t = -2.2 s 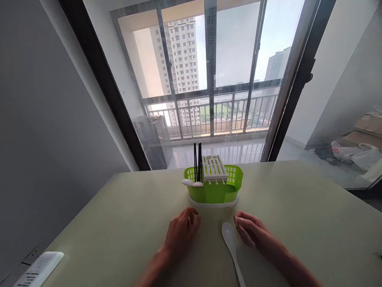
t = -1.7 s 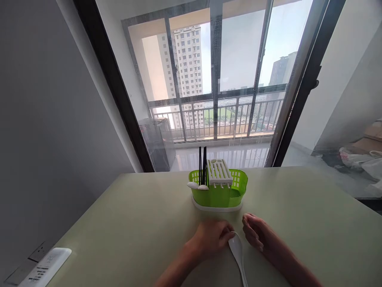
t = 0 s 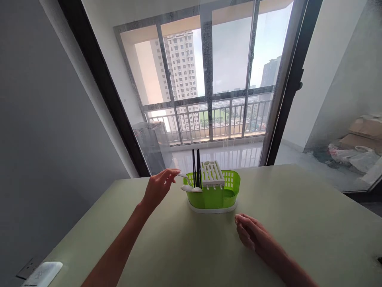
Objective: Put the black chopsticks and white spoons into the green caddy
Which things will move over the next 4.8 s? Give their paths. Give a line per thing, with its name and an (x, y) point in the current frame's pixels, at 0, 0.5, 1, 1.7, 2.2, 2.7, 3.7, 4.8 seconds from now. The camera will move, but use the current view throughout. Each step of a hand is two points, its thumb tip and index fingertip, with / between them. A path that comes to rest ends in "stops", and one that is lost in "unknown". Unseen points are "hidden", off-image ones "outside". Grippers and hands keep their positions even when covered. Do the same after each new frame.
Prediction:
green utensil caddy: (213, 191) (213, 191) (213, 191) (211, 192) (226, 186) (235, 183) (254, 178) (254, 178)
white spoon: (184, 176) (184, 182) (176, 183) stops
left hand: (176, 175)/(179, 175) (179, 181)/(184, 182) (173, 191)/(173, 180) (161, 215)/(163, 214) (162, 219)/(166, 219) (163, 220)/(166, 220) (168, 221)/(171, 222) (168, 221)/(170, 223)
right hand: (238, 215)/(241, 229) (237, 215)/(242, 230) (236, 217)/(237, 228) (227, 205)/(228, 197) (245, 198)/(247, 189) unknown

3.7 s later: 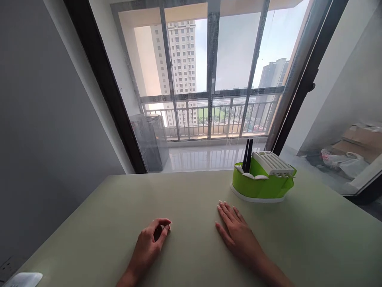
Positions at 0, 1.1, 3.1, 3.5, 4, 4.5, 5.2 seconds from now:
green utensil caddy: (263, 180) (263, 180) (241, 184) (224, 190) (212, 198) stops
right hand: (217, 224)/(215, 207) (218, 226)/(215, 209) (249, 210)/(254, 191) (237, 219)/(236, 199) (230, 226)/(226, 207) (232, 224)/(226, 209) (230, 230)/(228, 239)

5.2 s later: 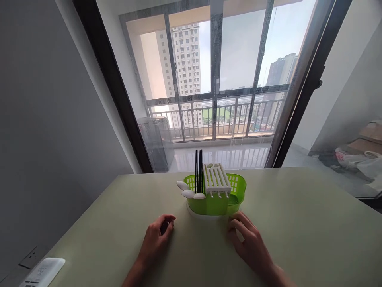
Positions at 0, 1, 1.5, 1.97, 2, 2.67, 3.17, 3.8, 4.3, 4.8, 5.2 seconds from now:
bunch of black chopsticks: (199, 172) (201, 169) (194, 167) (148, 173) (146, 180) (117, 266) (116, 269) outside stops
left hand: (175, 220)/(177, 221) (209, 157)/(205, 159) (191, 146)/(187, 150) (136, 158)/(136, 158) (136, 162)/(134, 163) (144, 226)/(137, 224) (145, 230)/(136, 222) (163, 192)/(158, 189) (207, 208)/(203, 192) (207, 199)/(203, 194) (206, 198)/(197, 191)
right hand: (233, 226)/(231, 234) (229, 228)/(226, 237) stops

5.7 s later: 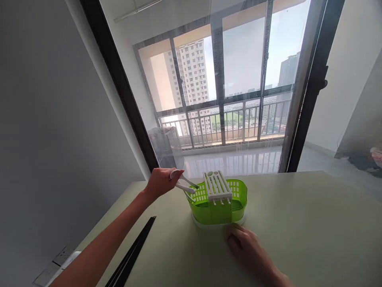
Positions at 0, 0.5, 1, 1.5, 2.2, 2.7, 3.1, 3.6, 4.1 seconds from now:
white spoon: (182, 187) (158, 213) (154, 241) (160, 255) (167, 257) (173, 254) (169, 243) (142, 214) (145, 210)
pair of white spoons: (184, 179) (167, 199) (159, 247) (156, 268) (157, 260) stops
left hand: (183, 171)/(173, 183) (162, 190)/(152, 206) (168, 228)/(151, 237) (174, 242)/(154, 244) (181, 240)/(164, 242) (176, 241)/(170, 240) (170, 228)/(169, 222) (144, 195)/(148, 208) (147, 203)/(148, 203)

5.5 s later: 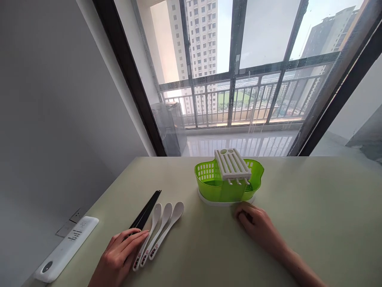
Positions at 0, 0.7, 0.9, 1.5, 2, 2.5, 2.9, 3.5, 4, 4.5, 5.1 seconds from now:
green utensil caddy: (229, 180) (229, 180) (229, 177) (182, 169) (171, 171) (168, 170) stops
left hand: (138, 250)/(150, 236) (231, 196)/(235, 175) (248, 187)/(247, 164) (179, 164)/(179, 156) (167, 167)/(166, 156) (236, 214)/(235, 197) (245, 212)/(252, 216) (244, 209)/(250, 216) stops
right hand: (241, 214)/(238, 220) (240, 213)/(237, 220) (240, 212)/(237, 219) (239, 214)/(236, 220) (238, 213)/(236, 220) (234, 219)/(230, 225) (224, 225)/(225, 232) stops

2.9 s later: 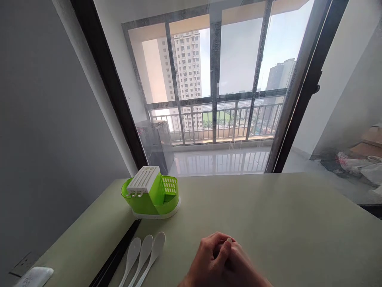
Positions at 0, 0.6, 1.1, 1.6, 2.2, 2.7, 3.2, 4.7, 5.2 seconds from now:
bunch of black chopsticks: (118, 254) (118, 254) (118, 254) (118, 254) (118, 254) (118, 254) (118, 254) (107, 281) (108, 280)
left hand: (231, 243)/(239, 246) (230, 239)/(238, 246) (230, 239)/(237, 246) (230, 239)/(237, 246) (230, 239)/(237, 246) (230, 239)/(237, 247) (228, 259)/(233, 248) outside/(92, 265) outside/(94, 268)
right hand: (213, 260)/(214, 269) (211, 258)/(215, 267) (211, 259)/(215, 268) (211, 258)/(215, 268) (212, 258)/(214, 266) (212, 258)/(215, 267) (210, 262)/(212, 272) (220, 261)/(213, 268) (220, 261)/(213, 268)

